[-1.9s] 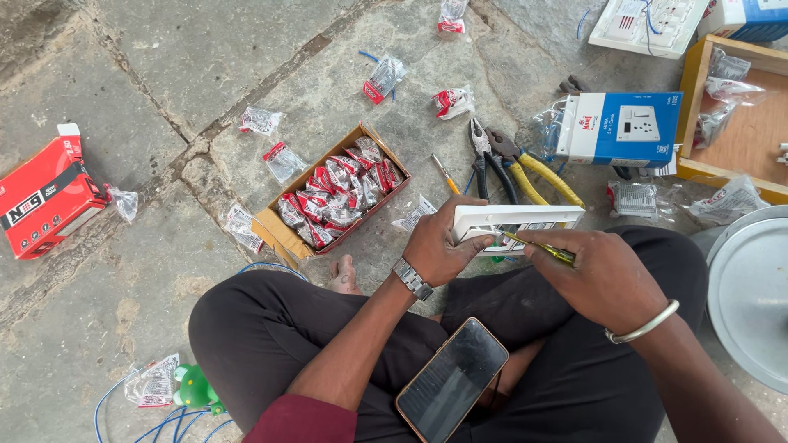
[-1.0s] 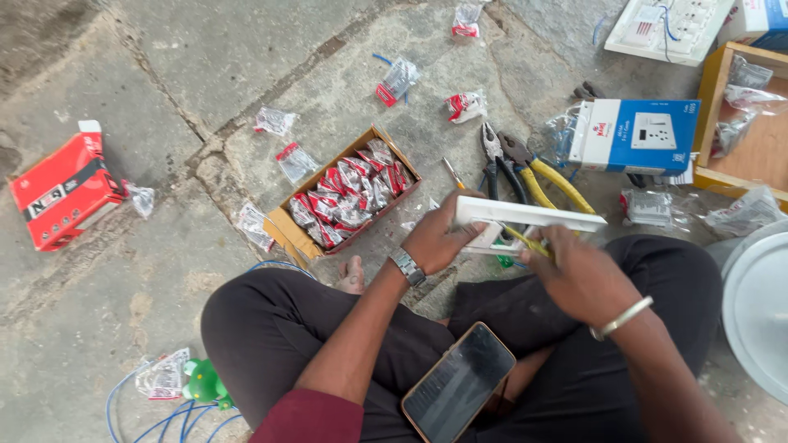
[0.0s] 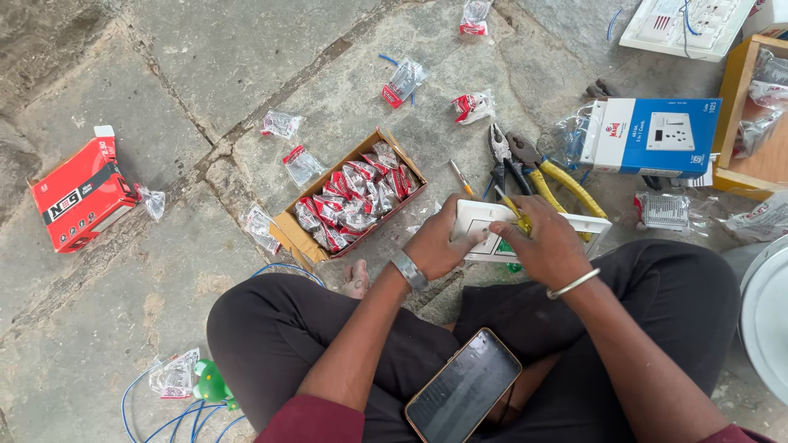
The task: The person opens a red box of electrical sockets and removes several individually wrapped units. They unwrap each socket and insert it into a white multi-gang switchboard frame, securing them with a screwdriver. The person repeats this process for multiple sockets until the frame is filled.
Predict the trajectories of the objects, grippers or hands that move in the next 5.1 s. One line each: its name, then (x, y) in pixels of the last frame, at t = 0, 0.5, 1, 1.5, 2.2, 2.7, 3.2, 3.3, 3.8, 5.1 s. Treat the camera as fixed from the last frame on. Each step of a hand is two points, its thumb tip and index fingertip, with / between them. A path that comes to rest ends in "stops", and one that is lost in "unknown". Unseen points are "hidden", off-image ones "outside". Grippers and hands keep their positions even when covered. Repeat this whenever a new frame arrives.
white multi-gang switchboard frame: (529, 234) (529, 234) (510, 231) (503, 230) (451, 114) (462, 84) (462, 84) (462, 84) (462, 84) (463, 318)
small yellow screwdriver: (517, 214) (514, 211) (575, 215) (558, 201) (499, 91) (663, 131) (700, 137) (708, 138) (746, 144) (558, 333)
white five-pin socket module: hidden hidden hidden hidden hidden hidden hidden hidden (726, 97) (557, 307)
left hand: (483, 240)/(472, 202) (479, 246)/(464, 188) (470, 236)/(460, 189) (480, 229)/(451, 176) (445, 193)/(435, 174) (450, 206)/(446, 192) (455, 208)/(455, 197) (456, 208)/(456, 197) (477, 123)/(452, 81) (524, 321)/(527, 252)
right hand: (494, 229)/(511, 200) (488, 234)/(510, 197) (539, 236)/(570, 196) (540, 219)/(566, 198) (488, 109)/(501, 87) (650, 134)/(659, 135) outside outside (748, 103)/(734, 114) (526, 314)/(555, 275)

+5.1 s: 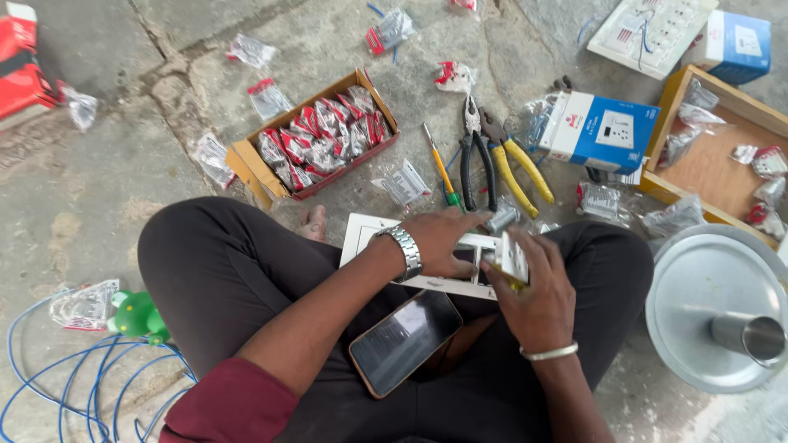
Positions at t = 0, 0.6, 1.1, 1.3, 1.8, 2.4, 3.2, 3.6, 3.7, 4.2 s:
white multi-gang switchboard frame: (431, 258) (430, 255) (436, 256) (438, 256) (434, 248) (430, 240) (432, 249) (429, 243) (428, 244) (440, 238)
small yellow screwdriver: (511, 281) (515, 301) (519, 258) (526, 259) (543, 264) (543, 255) (522, 265) (526, 271) (525, 268) (532, 219)
white five-pin socket module: (513, 257) (507, 262) (504, 266) (499, 265) (500, 267) (499, 263) (495, 274) (497, 272) (496, 275) (510, 239)
left hand: (478, 273)/(487, 213) (493, 255)/(490, 245) (495, 263)/(489, 246) (484, 282)/(484, 231) (454, 293)/(486, 228) (455, 287)/(497, 217) (495, 292)/(490, 235) (502, 285)/(482, 245) (501, 282)/(482, 248) (521, 241)/(488, 219)
right hand: (485, 263)/(516, 229) (493, 303)/(535, 247) (499, 271)/(498, 233) (503, 278)/(496, 245) (515, 263)/(515, 254) (510, 259)/(516, 246) (505, 262)/(516, 257) (507, 265)/(513, 261) (508, 265)/(514, 262) (522, 226)/(525, 220)

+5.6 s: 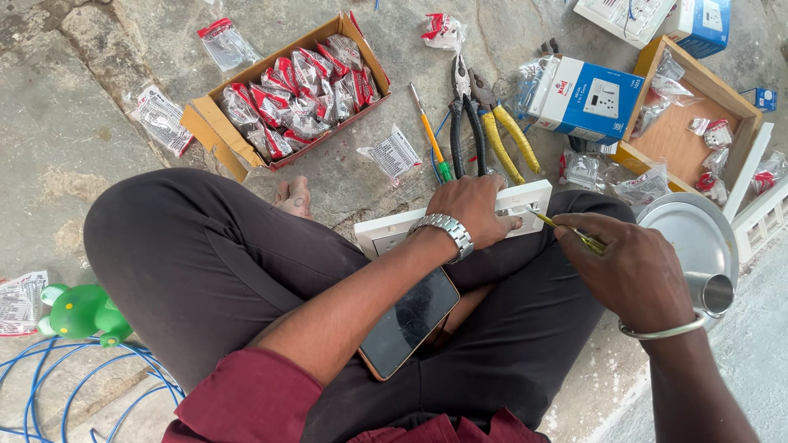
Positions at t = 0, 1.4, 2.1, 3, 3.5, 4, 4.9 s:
white multi-gang switchboard frame: (453, 219) (453, 227) (453, 225) (452, 222) (451, 217) (460, 207) (423, 199)
small yellow screwdriver: (574, 233) (561, 224) (569, 234) (544, 198) (530, 202) (530, 201) (546, 152)
white five-pin socket module: (517, 215) (516, 219) (517, 218) (513, 223) (507, 218) (512, 211) (472, 185)
left hand: (518, 225)/(494, 201) (513, 230)/(494, 206) (514, 226)/(495, 201) (505, 233)/(495, 197) (497, 236)/(486, 198) (482, 240)/(467, 193) (368, 170)/(362, 164)
right hand: (559, 237)/(559, 223) (548, 226)/(550, 226) (558, 234)/(559, 216) (516, 217)/(530, 197) (506, 223)/(529, 198) (508, 226)/(534, 187) (532, 156)/(533, 162)

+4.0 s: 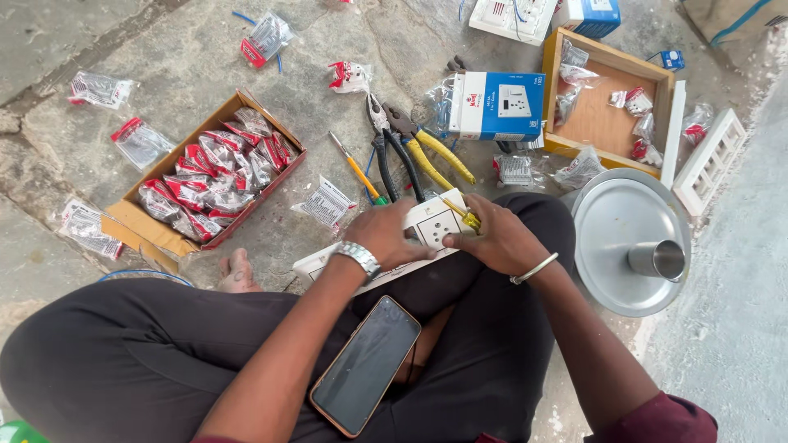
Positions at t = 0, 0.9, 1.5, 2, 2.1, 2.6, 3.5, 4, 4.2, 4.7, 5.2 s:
white multi-gang switchboard frame: (384, 241) (350, 242) (339, 250) stops
small yellow screwdriver: (462, 213) (462, 164) (456, 176) (417, 165) (390, 164) (371, 175) (373, 172) (376, 177) (371, 183) (395, 188) (382, 153)
white five-pin socket module: (438, 230) (394, 216) (384, 223) stops
small white switch module: hidden hidden hidden (215, 157) (218, 158) (341, 178) (346, 188) (339, 193) (331, 199) (344, 180) (344, 172)
clear and red plastic wrapper: hidden hidden hidden (211, 160) (215, 161) (334, 178) (344, 192) (343, 201) (335, 209) (349, 190) (346, 178)
left hand: (428, 261)/(406, 220) (308, 224)/(303, 218) (260, 157)/(258, 158) (225, 142)/(216, 144) (234, 144)/(226, 147) (334, 186)/(327, 158) (344, 188)/(337, 181) (342, 195)/(337, 186) (342, 203)/(340, 194) (351, 210)/(363, 198) (347, 202)/(358, 185)
right hand: (446, 242)/(464, 198) (449, 172)/(457, 175) (441, 182)/(452, 176) (400, 177)/(402, 169) (374, 177)/(377, 164) (353, 187)/(346, 171) (358, 189)/(353, 178) (364, 196)/(355, 183) (363, 201)/(356, 190) (382, 176)/(380, 181) (372, 162)/(364, 157)

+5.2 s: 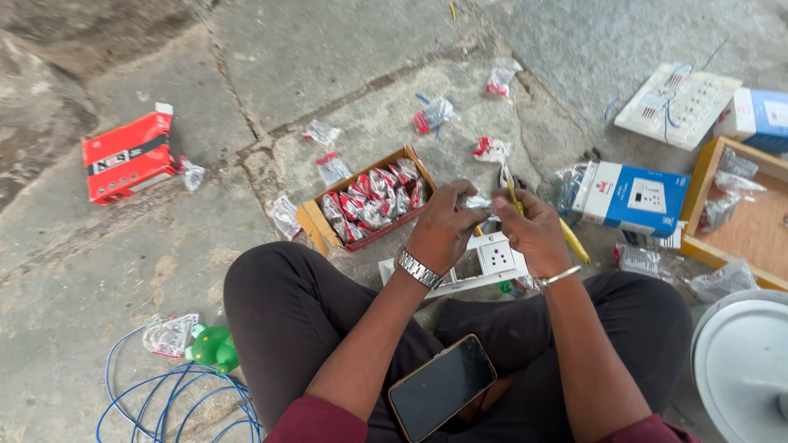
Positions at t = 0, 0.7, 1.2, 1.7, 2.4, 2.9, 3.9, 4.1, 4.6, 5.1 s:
white multi-gang switchboard frame: (456, 266) (456, 266) (456, 266) (456, 266) (456, 266) (456, 266) (456, 266) (456, 266) (441, 265) (415, 287)
small yellow screwdriver: (513, 198) (515, 218) (516, 211) (529, 207) (529, 200) (531, 200) (507, 217) (485, 223) (481, 236) (445, 266)
small white switch module: (478, 203) (477, 214) (481, 218) (484, 202) (500, 200) (496, 203) (477, 222) (470, 230) (460, 251) (425, 269)
clear and red plastic wrapper: (478, 203) (483, 216) (480, 220) (481, 204) (459, 198) (433, 185) stops
left hand: (473, 225)/(486, 213) (485, 217)/(482, 209) (463, 206)/(477, 202) (462, 202)/(467, 203) (452, 194)/(447, 195) (480, 218)/(475, 195) (472, 229)/(477, 210) (463, 234)/(460, 213) (416, 295)/(413, 239) (396, 315)/(410, 250)
right hand: (502, 201)/(498, 198) (513, 197)/(507, 204) (515, 198)/(513, 203) (508, 208)/(509, 200) (515, 204)/(513, 195) (514, 206)/(512, 197) (480, 231)/(492, 211) (465, 238)/(478, 212) (466, 247)/(471, 236) (430, 280)/(437, 261)

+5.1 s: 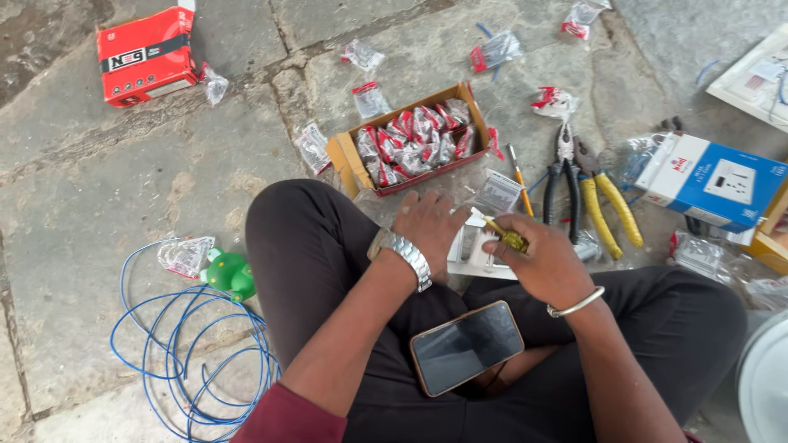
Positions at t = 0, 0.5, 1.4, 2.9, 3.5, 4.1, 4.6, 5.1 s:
white multi-gang switchboard frame: (465, 250) (464, 252) (462, 250) (491, 252) (488, 250) (474, 259) (464, 266) (477, 255)
small yellow screwdriver: (506, 234) (493, 237) (481, 226) (641, 150) outside outside outside outside
white five-pin socket module: hidden (540, 247) hidden (547, 253) (550, 251) (524, 275) (508, 280) (525, 265)
small white switch module: (483, 234) (466, 246) (459, 243) (470, 253) (473, 252) (446, 261) (435, 269) (450, 257)
left hand: (440, 275)/(466, 210) (435, 271)/(457, 220) (430, 262)/(446, 226) (482, 232)/(455, 223) (477, 233)/(462, 223) (442, 255)/(448, 228) (436, 273)/(436, 238) (449, 266)/(448, 225)
right hand: (488, 246)/(496, 227) (474, 248)/(483, 231) (464, 240)/(476, 233) (624, 150)/(628, 151) outside outside outside outside

